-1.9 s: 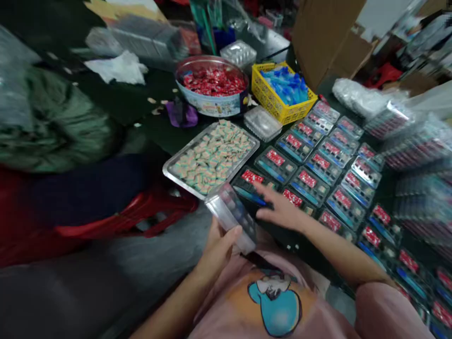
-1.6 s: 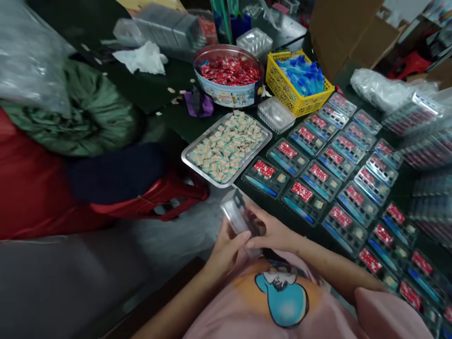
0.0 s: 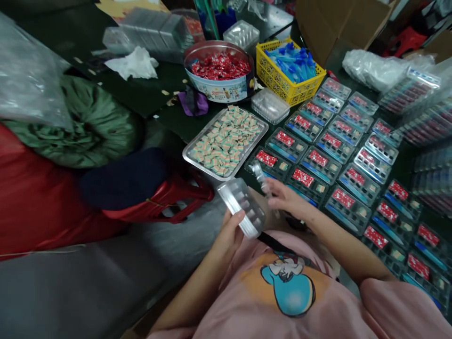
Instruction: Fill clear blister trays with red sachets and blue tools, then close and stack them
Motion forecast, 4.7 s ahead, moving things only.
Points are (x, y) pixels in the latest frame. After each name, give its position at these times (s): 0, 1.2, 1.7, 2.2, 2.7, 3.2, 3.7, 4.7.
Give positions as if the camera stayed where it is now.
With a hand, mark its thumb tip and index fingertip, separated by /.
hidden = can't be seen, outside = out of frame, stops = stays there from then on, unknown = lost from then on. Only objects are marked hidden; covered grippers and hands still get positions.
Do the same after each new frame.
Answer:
stack of clear plastic lids: (242, 207) (267, 207) (278, 209) (269, 202) (276, 199) (304, 201) (331, 204) (375, 199)
clear plastic lid: (260, 178) hidden hidden (302, 182) (307, 182) (311, 179) stops
left hand: (245, 210)/(244, 198) (278, 211)/(269, 192) (285, 214)/(278, 194) (275, 206)/(268, 192) (284, 205)/(275, 187) (316, 215)/(304, 188) (341, 220)/(327, 194) (383, 200)/(375, 195)
right hand: (264, 203)/(260, 178) (274, 221)/(270, 191) (298, 219)/(287, 191) (306, 200)/(308, 178) (296, 205)/(302, 180) (312, 231)/(308, 193) (336, 235)/(336, 197) (430, 224)/outside

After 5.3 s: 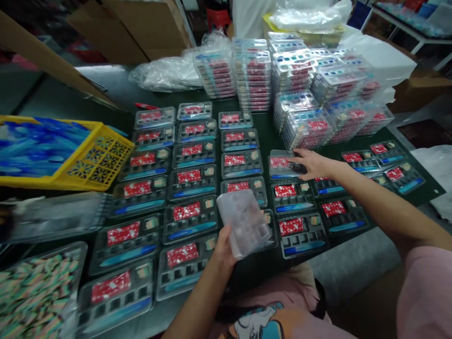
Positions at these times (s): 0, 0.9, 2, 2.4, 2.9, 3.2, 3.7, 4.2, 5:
stack of clear plastic lids: (244, 222) hidden (226, 221) (226, 226) (239, 225) (240, 219) (240, 216) (232, 228) (237, 218)
clear plastic lid: (287, 165) (282, 152) (259, 216) (263, 220) (292, 167) (286, 167) stops
clear plastic lid: hidden hidden hidden hidden (241, 193) (237, 195) (245, 193) (283, 183) (292, 196)
right hand: (300, 177)/(287, 160) (298, 160)/(289, 153) (267, 242)/(257, 207) (270, 243)/(258, 210) (296, 197)/(294, 167) (297, 181)/(287, 162) (288, 182)/(282, 163) (292, 220)/(282, 171) (302, 213)/(289, 194)

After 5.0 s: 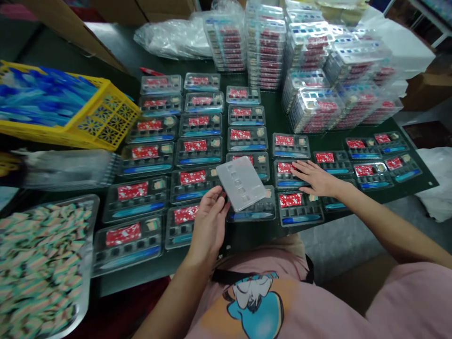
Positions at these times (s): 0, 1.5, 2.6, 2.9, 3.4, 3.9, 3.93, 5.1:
stack of clear plastic lids: (241, 183) (252, 202) (231, 209) (232, 212) (243, 212) (295, 214) (297, 214) (305, 165)
clear plastic lid: hidden hidden (325, 182) (300, 207) (298, 206) (314, 203) stops
left hand: (225, 198)/(218, 190) (253, 207)/(249, 176) (222, 211)/(238, 192) (220, 214)/(236, 197) (234, 214)/(245, 195) (305, 225)/(288, 184) (308, 225)/(291, 185) (312, 160)/(306, 151)
right hand: (300, 189)/(290, 170) (257, 224)/(257, 182) (322, 205)/(323, 170) (318, 229)/(301, 204) (311, 228)/(294, 208) (302, 244)/(293, 192) (305, 243)/(296, 192) (342, 177)/(326, 154)

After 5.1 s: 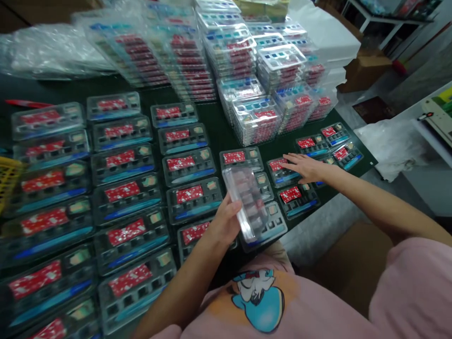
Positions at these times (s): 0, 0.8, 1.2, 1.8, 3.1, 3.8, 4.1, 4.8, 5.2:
stack of clear plastic lids: (245, 201) (265, 194) (273, 203) (267, 202) (282, 203) (281, 201) (270, 193) (271, 187) (269, 189)
clear plastic lid: hidden hidden hidden (291, 199) (311, 192) stops
clear plastic lid: hidden hidden hidden hidden hidden (298, 194) (337, 136) (312, 145) (312, 145)
left hand: (244, 201)/(248, 179) (273, 195)/(259, 170) (280, 204)/(266, 177) (272, 202)/(268, 181) (291, 205)/(277, 178) (288, 201)/(280, 180) (276, 193)/(269, 178) (275, 186)/(269, 170) (272, 187)/(267, 172)
right hand: (300, 182)/(280, 164) (272, 212)/(260, 175) (279, 218)/(266, 180) (298, 208)/(283, 176) (293, 221)/(280, 181) (305, 212)/(288, 179) (330, 158)/(335, 125) (321, 157)/(305, 144) (311, 154)/(307, 143)

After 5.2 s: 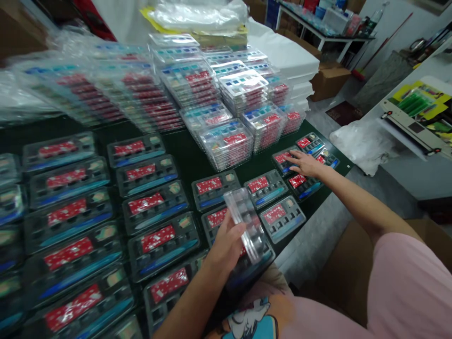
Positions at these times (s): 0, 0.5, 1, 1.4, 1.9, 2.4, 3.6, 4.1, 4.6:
stack of clear plastic lids: (244, 222) (249, 223) (262, 227) (268, 229) (269, 232) (267, 233) (265, 233) (264, 235) (222, 221)
left hand: (246, 222)/(243, 201) (250, 222)/(246, 200) (269, 227)/(252, 199) (274, 234)/(260, 203) (276, 236)/(262, 208) (273, 234)/(259, 205) (272, 235)/(257, 209) (266, 239)/(260, 217) (212, 222)/(203, 206)
right hand: (290, 169)/(285, 159) (279, 175)/(278, 160) (271, 249)/(255, 206) (275, 252)/(260, 209) (278, 255)/(259, 213) (276, 253)/(257, 216) (271, 248)/(262, 209) (272, 250)/(262, 211) (290, 224)/(276, 208)

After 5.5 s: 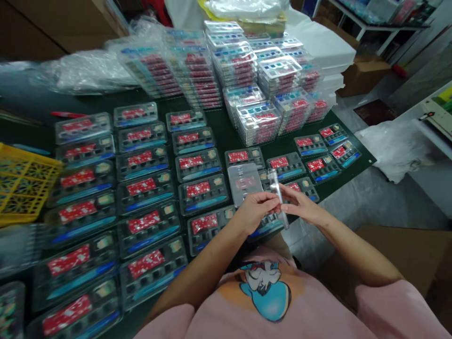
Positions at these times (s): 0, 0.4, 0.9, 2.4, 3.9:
stack of clear plastic lids: (245, 184) (246, 182) (248, 176) (248, 172) (246, 170)
clear plastic lid: (278, 198) (279, 194) (330, 169) (321, 163) (321, 163)
clear plastic lid: hidden hidden hidden (324, 132) (333, 128)
clear plastic lid: hidden hidden (277, 166) (286, 171) (286, 172)
left hand: (283, 201)/(279, 205) (278, 196)/(274, 201) (269, 181)/(266, 185) (285, 182)/(293, 176) (255, 189)/(260, 182)
right hand: (280, 209)/(273, 184) (285, 204)/(275, 183) (330, 178)/(332, 156) (332, 137)/(325, 128) (324, 141)/(326, 129)

